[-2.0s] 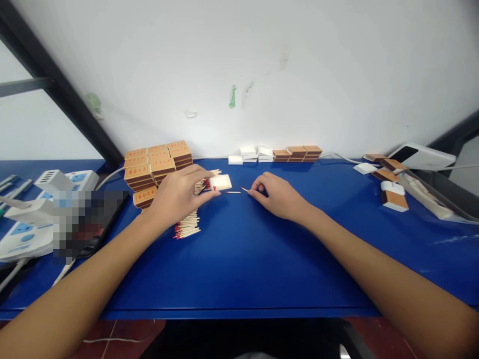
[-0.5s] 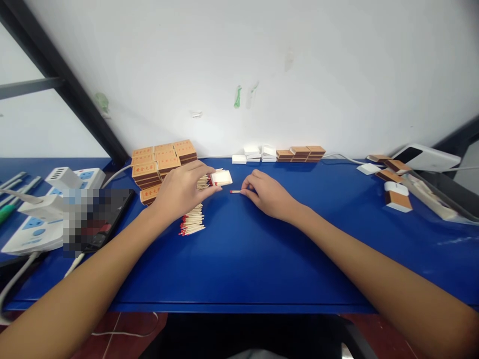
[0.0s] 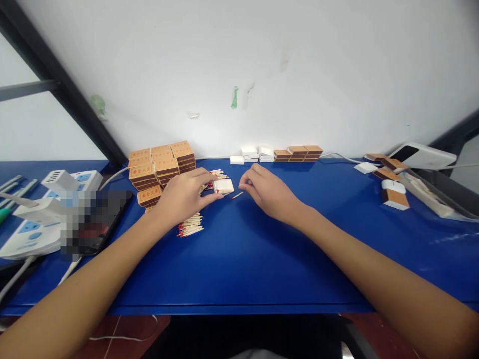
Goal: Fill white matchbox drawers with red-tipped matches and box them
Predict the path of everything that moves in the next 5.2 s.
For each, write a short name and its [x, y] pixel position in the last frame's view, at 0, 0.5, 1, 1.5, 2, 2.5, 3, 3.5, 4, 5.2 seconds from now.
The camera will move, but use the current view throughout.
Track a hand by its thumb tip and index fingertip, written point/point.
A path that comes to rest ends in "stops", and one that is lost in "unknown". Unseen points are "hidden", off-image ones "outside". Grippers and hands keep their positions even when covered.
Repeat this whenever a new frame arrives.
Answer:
white matchbox drawer: [223, 186] [218, 179] [218, 181] [212, 175] [211, 174] [212, 175] [213, 177] [217, 184] [227, 191] [218, 180]
red-tipped match: [238, 195] [231, 200] [230, 183] hidden hidden hidden hidden hidden hidden hidden
red-tipped match: [238, 194] [231, 203] [231, 203] [231, 203] [231, 203] [231, 203] [230, 204] [230, 200] [228, 191] hidden
left hand: [220, 194]/[219, 181] [215, 187]/[211, 175] [218, 189]/[214, 177] [210, 183]/[206, 173] [209, 182]/[204, 173] [209, 183]/[205, 172] [211, 184]/[206, 174] [215, 193]/[213, 178] [226, 201]/[225, 186] [214, 188]/[212, 175]
right hand: [243, 184]/[243, 188] [237, 195]/[239, 200] [240, 181]/[239, 185] [226, 195]/[224, 194] [236, 183]/[230, 183] [232, 194]/[233, 196] [235, 201]/[234, 200] [237, 196]/[238, 201] [233, 191]/[233, 193] [219, 210]/[222, 212]

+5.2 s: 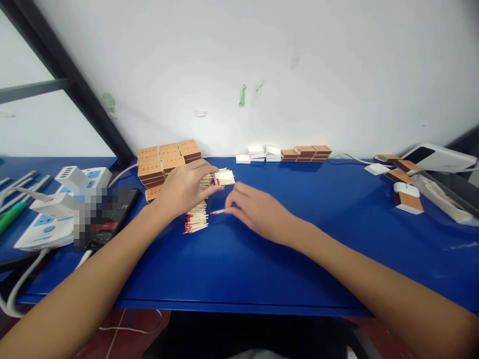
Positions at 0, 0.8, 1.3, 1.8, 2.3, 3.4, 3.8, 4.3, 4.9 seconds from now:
white matchbox drawer: [225, 178] [235, 190] [224, 174] [224, 175] [224, 176] [227, 177] [226, 176] [226, 176] [226, 182]
small bunch of red-tipped matches: [219, 211] [235, 190] hidden hidden hidden hidden hidden hidden hidden
small bunch of red-tipped matches: hidden hidden [193, 230] [197, 234] [220, 218] hidden hidden hidden hidden
red-tipped match: hidden hidden hidden hidden [218, 220] [218, 220] [202, 231] [199, 229] [217, 208]
left hand: [221, 186]/[219, 174] [234, 201]/[231, 184] [221, 182]/[217, 170] [222, 182]/[218, 170] [221, 183]/[217, 172] [225, 186]/[222, 174] [224, 184]/[220, 173] [224, 185]/[220, 174] [220, 190]/[221, 178]
right hand: [226, 209]/[228, 211] [241, 188]/[244, 189] [201, 233]/[201, 233] [203, 233]/[205, 231] [227, 214]/[232, 215] [227, 210]/[229, 207] [211, 227]/[216, 229] [204, 227]/[207, 227] [225, 206]/[227, 207]

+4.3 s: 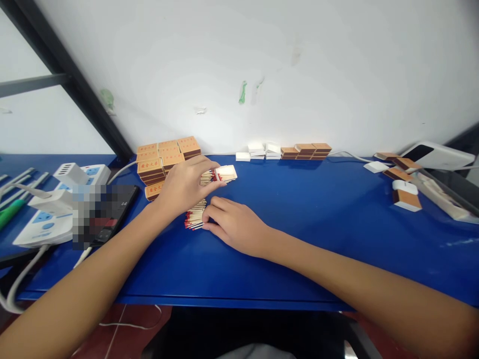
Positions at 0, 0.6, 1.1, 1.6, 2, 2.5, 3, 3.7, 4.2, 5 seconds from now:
white matchbox drawer: [226, 174] [225, 179] [234, 187] [225, 172] [225, 174] [228, 181] [228, 178] [226, 174] [226, 174] [232, 184]
red-tipped match: [199, 226] [217, 205] [234, 186] hidden hidden hidden hidden hidden hidden hidden
small bunch of red-tipped matches: hidden hidden hidden [198, 226] [201, 229] [230, 182] hidden hidden hidden hidden
small bunch of red-tipped matches: hidden hidden hidden hidden hidden hidden hidden [196, 225] [197, 228] [232, 184]
left hand: [224, 182]/[220, 171] [220, 187]/[221, 175] [232, 198]/[231, 181] [225, 181]/[219, 169] [225, 181]/[219, 170] [226, 191]/[224, 177] [227, 185]/[224, 174] [224, 182]/[220, 171] [225, 183]/[220, 171] [232, 194]/[229, 180]
right hand: [204, 224]/[207, 224] [225, 203]/[227, 204] [240, 184]/[240, 184] [204, 228]/[202, 227] [206, 227]/[210, 226] [238, 181]/[239, 183] [228, 191]/[229, 192] [205, 225]/[205, 226] [202, 226]/[207, 226] [240, 181]/[239, 185]

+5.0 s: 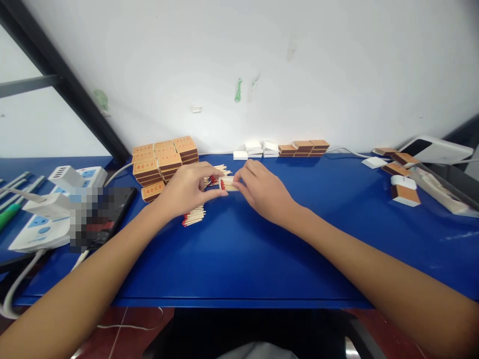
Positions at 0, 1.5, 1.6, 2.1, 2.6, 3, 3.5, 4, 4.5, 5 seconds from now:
white matchbox drawer: [230, 183] [222, 179] [224, 179] [223, 175] [221, 173] [223, 177] [227, 183] [223, 176] stops
red-tipped match: hidden [195, 225] [195, 225] [195, 225] [194, 228] [204, 221] [227, 181] hidden hidden hidden
left hand: [229, 194]/[226, 179] [221, 187]/[219, 176] [225, 190]/[221, 177] [221, 182]/[219, 172] [221, 181]/[216, 171] [219, 185]/[218, 173] [226, 193]/[223, 177] [219, 182]/[218, 173] [223, 183]/[216, 171] [218, 184]/[218, 174]
right hand: [237, 181]/[236, 184] [230, 187]/[230, 189] [235, 180]/[234, 182] [212, 209]/[210, 208] [201, 225]/[203, 225] [209, 216]/[213, 217] [236, 177]/[236, 179] [212, 207]/[210, 206] [204, 222]/[207, 222] [217, 210]/[220, 212]

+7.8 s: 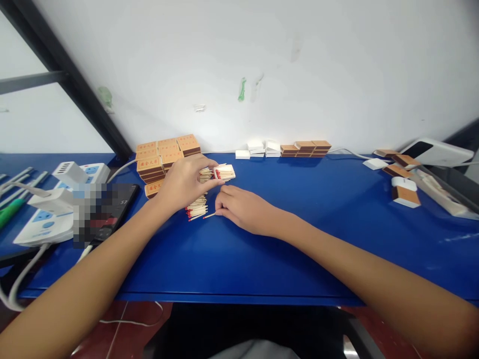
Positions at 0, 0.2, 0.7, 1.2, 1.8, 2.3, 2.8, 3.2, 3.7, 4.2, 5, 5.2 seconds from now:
white matchbox drawer: [225, 173] [224, 172] [224, 171] [225, 179] [229, 180] [225, 172] [224, 173] [225, 175] [229, 181] [225, 172] stops
red-tipped match: [210, 215] [201, 221] [198, 222] [227, 179] hidden hidden hidden hidden hidden hidden hidden hidden
small bunch of red-tipped matches: hidden hidden hidden hidden hidden hidden hidden [207, 221] [230, 180] hidden hidden hidden
small bunch of red-tipped matches: hidden hidden hidden hidden hidden hidden hidden hidden hidden hidden [196, 214] [201, 224]
left hand: [223, 181]/[218, 168] [222, 179]/[218, 169] [222, 179]/[218, 170] [223, 186]/[221, 174] [230, 191]/[226, 176] [224, 179]/[219, 170] [224, 180]/[219, 170] [223, 182]/[220, 170] [229, 191]/[225, 177] [222, 178]/[219, 169] stops
right hand: [217, 211]/[219, 215] [209, 216]/[212, 219] [205, 218]/[207, 220] [236, 185]/[236, 187] [236, 181]/[238, 182] [208, 216]/[202, 218] [207, 217]/[202, 217] [208, 219]/[214, 220] [237, 177]/[237, 179] [212, 210]/[208, 209] [206, 222]/[203, 218] [204, 221]/[207, 221]

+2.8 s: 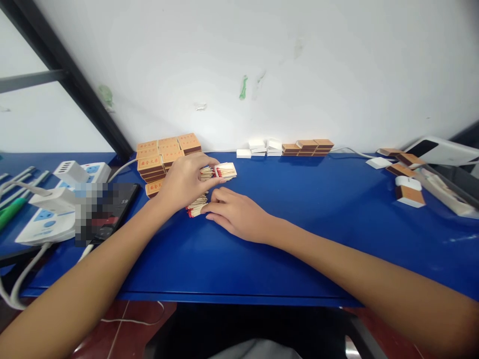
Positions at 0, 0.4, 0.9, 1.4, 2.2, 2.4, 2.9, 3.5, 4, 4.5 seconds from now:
white matchbox drawer: [225, 172] [226, 174] [230, 180] [226, 171] [225, 171] [225, 171] [224, 175] [232, 182] [224, 171] [223, 172]
small bunch of red-tipped matches: hidden [208, 220] [231, 179] hidden hidden hidden hidden hidden hidden hidden
small bunch of red-tipped matches: hidden hidden hidden hidden [197, 213] [202, 223] [213, 213] [232, 179] hidden hidden
left hand: [225, 179]/[220, 169] [224, 181]/[221, 169] [231, 190]/[226, 176] [223, 177]/[220, 168] [226, 179]/[220, 168] [226, 178]/[219, 169] [221, 181]/[219, 170] [232, 192]/[228, 176] [224, 179]/[218, 170] [225, 179]/[218, 169]
right hand: [208, 216]/[203, 216] [209, 219]/[215, 219] [238, 176]/[239, 178] [213, 210]/[209, 208] [207, 221]/[204, 217] [206, 220]/[208, 220] [217, 210]/[220, 211] [237, 176]/[236, 178] [209, 220]/[205, 216] [208, 220]/[205, 215]

